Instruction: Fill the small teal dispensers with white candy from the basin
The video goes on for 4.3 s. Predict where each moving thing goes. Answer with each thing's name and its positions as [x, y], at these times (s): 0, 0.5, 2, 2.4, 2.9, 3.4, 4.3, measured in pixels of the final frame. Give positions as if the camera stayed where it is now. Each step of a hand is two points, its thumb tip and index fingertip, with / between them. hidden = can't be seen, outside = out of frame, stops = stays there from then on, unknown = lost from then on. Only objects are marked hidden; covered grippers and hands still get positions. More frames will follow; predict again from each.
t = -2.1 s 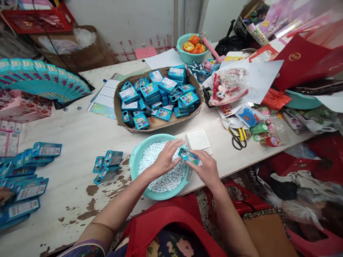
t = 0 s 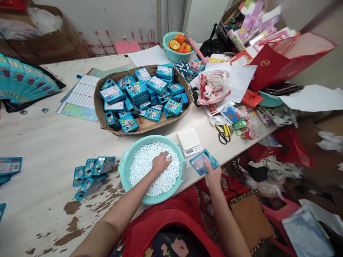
small teal candy dispenser: [204, 162] [200, 181] [192, 174] [179, 173] [175, 174] [173, 172] [179, 169]
right hand: [205, 161]/[205, 160] [201, 177]/[200, 172] [190, 178]/[192, 169] [176, 176]/[176, 168] [174, 177]/[173, 169] [171, 175]/[171, 168] [177, 172]/[179, 163]

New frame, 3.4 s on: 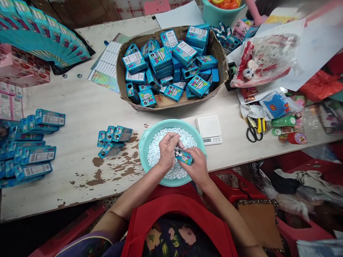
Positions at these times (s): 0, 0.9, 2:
small teal candy dispenser: [184, 156] [192, 154] [185, 156]
left hand: [179, 136]/[180, 139] [182, 146]/[177, 142] [177, 137]/[177, 141]
right hand: [182, 158]/[183, 151] [188, 157]/[193, 148] [180, 159]/[183, 150]

